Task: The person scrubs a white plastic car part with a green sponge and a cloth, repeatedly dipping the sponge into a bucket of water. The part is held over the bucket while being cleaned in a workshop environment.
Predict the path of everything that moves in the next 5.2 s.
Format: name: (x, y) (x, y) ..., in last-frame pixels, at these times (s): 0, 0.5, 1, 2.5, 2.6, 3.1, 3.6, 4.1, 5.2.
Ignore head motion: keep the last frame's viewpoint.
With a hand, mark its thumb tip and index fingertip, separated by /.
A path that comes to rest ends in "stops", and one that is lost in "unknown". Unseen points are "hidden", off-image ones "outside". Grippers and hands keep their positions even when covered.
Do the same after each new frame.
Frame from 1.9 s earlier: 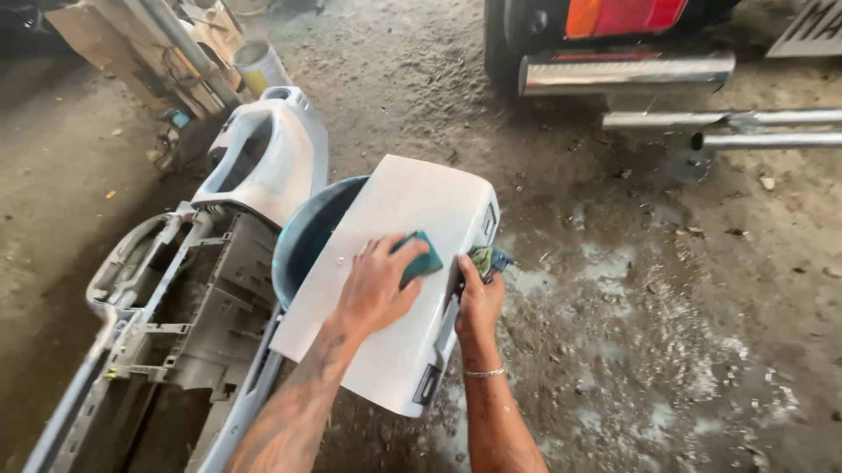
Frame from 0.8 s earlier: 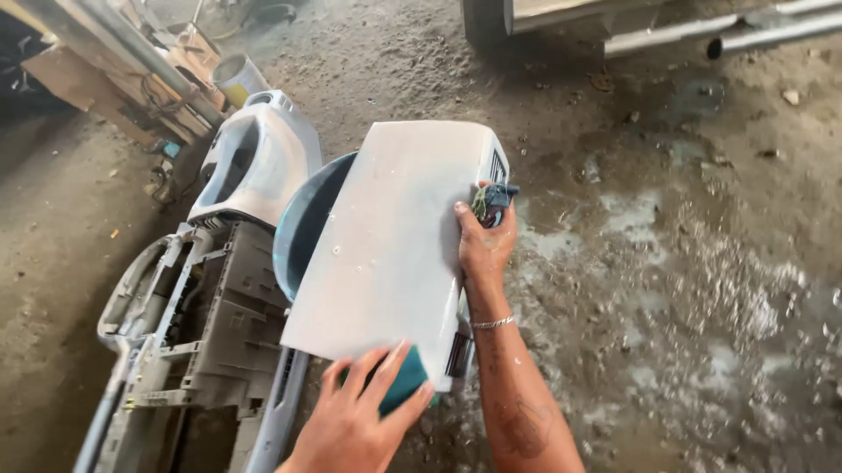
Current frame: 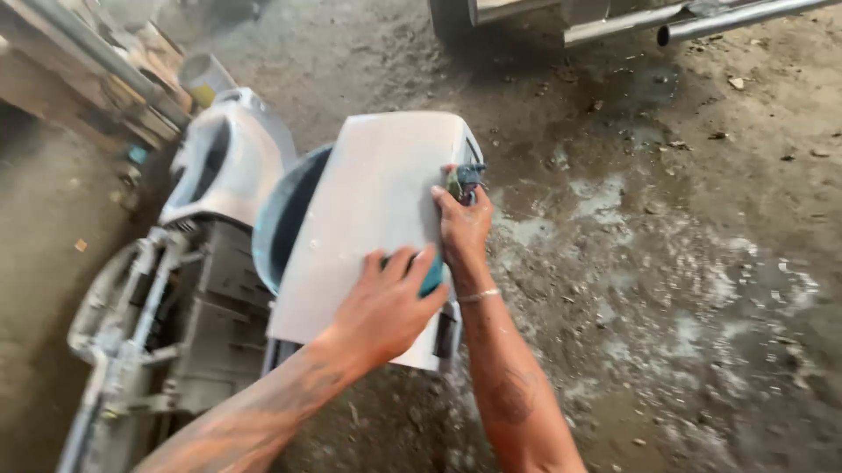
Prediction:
green sponge: (424, 273) (417, 304) (429, 266) (418, 329) (413, 361) (417, 348) (421, 326) (418, 301) (420, 359)
left hand: (411, 313)/(436, 293) (433, 344)/(434, 324) (442, 319)/(438, 309) (405, 355)/(431, 332) (407, 381)/(429, 356) (404, 378)/(435, 346) (416, 358)/(436, 332) (406, 345)/(433, 318) (409, 375)/(435, 345)

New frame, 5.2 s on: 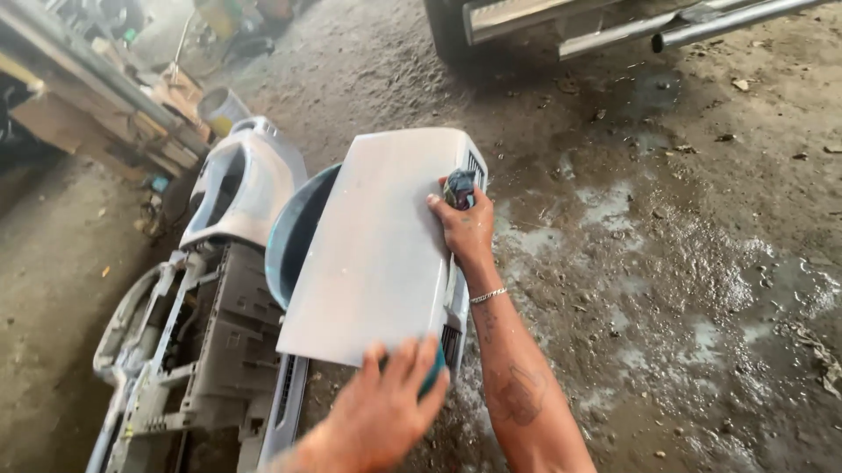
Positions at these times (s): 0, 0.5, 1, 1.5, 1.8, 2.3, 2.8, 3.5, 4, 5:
green sponge: (425, 368) (423, 377) (358, 370) (414, 364) (422, 364) (391, 368) (412, 350) (408, 310) (404, 259) (418, 264)
left hand: (415, 385)/(440, 353) (413, 388)/(435, 363) (375, 390)/(394, 385) (429, 400)/(433, 381) (429, 400)/(440, 379) (404, 405)/(416, 385) (397, 370)/(432, 352) (404, 346)/(430, 324) (417, 288)/(433, 271) (435, 286)/(445, 258)
right hand: (431, 195)/(440, 183) (431, 196)/(438, 183) (431, 198)/(439, 185) (431, 198)/(438, 186) (431, 196)/(439, 185) (430, 198)/(439, 186) (429, 196)/(437, 185) (428, 195)/(436, 179) (450, 186)/(459, 180) (453, 196)/(461, 192)

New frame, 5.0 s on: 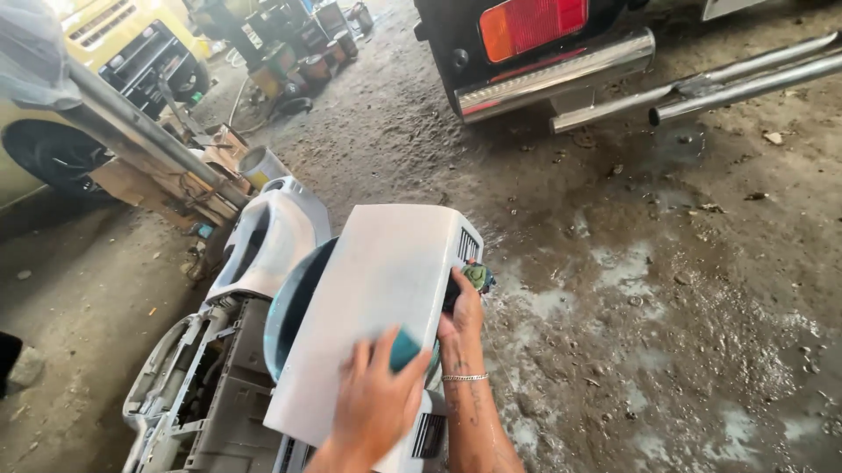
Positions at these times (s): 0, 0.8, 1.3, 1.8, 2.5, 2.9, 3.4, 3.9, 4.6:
green sponge: (401, 349) (412, 325) (433, 255) (465, 211) (468, 205) (443, 233) (434, 252) (439, 219) (439, 209)
left hand: (418, 372)/(428, 344) (426, 341)/(437, 323) (448, 278)/(453, 263) (468, 230)/(467, 228) (470, 219)/(461, 222) (452, 255)/(460, 241) (440, 271)/(456, 256) (447, 243)/(458, 231) (449, 239)/(456, 225)

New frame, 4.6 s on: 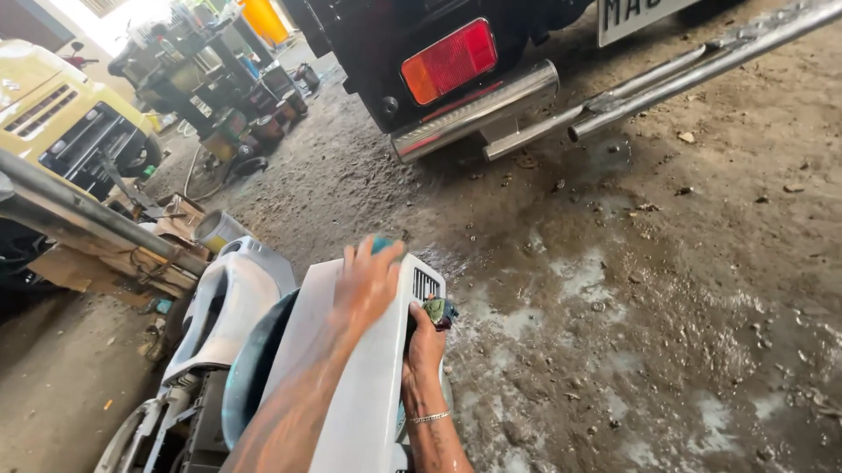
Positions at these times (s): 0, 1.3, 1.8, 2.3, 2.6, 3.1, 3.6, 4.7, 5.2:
green sponge: (382, 247) (385, 238) (373, 292) (345, 426) (368, 255) (369, 296) (365, 333) outside (332, 383)
left hand: (396, 274)/(402, 259) (403, 265)/(402, 264) (388, 312)/(397, 293) (358, 438)/(374, 413) (373, 289)/(387, 277) (378, 336)/(391, 320) (374, 372)/(388, 351) outside (339, 425)/(353, 400)
right hand: (409, 298)/(418, 296) (420, 301)/(419, 298) (421, 298)/(424, 298) (415, 302)/(432, 294) (415, 300)/(433, 286) stops

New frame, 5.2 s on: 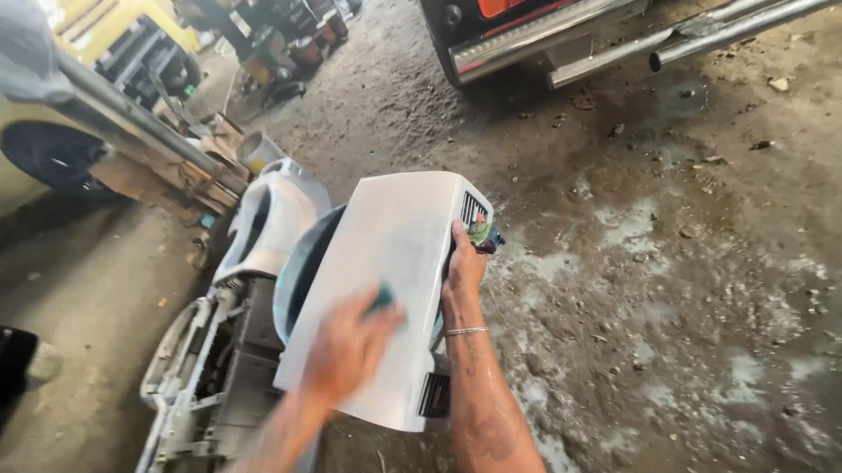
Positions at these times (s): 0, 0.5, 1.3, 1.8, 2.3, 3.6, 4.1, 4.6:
white plastic car panel with vents and wiring: (387, 296) (393, 308) (464, 297) (323, 398) (382, 345) (371, 303) (377, 299) (391, 303)
green sponge: (382, 300) (371, 263) hidden hidden hidden (347, 362) (373, 339) (389, 255)
left hand: (386, 338)/(401, 317) (376, 292)/(389, 272) (398, 212)/(399, 197) unknown
right hand: (459, 231)/(479, 224) (465, 230)/(484, 221) (362, 305)/(369, 289) (236, 459)/(243, 434) (306, 358)/(316, 340) (440, 243)/(462, 228) (443, 247)/(460, 232) (448, 246)/(458, 231)

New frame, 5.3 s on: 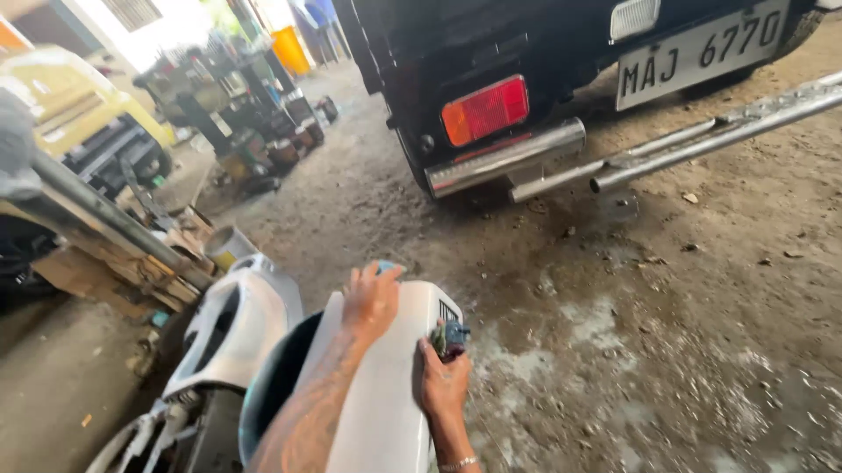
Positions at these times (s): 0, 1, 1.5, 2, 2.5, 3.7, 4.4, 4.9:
green sponge: (387, 269) (395, 330) (395, 273) (404, 320) (401, 276) hidden hidden hidden
left hand: (392, 292)/(400, 273) (405, 340)/(411, 321) (407, 289)/(412, 276) (406, 330)/(417, 312) (413, 308)/(421, 295) (376, 310)/(378, 291) (396, 310)/(398, 291) (359, 296)/(356, 286)
right hand: (423, 337)/(436, 319) (435, 331)/(435, 320) (449, 329)/(434, 318) (447, 328)/(431, 320) (444, 328)/(428, 359) (422, 347)/(429, 333) (423, 350)/(425, 352) (418, 347)/(423, 357)

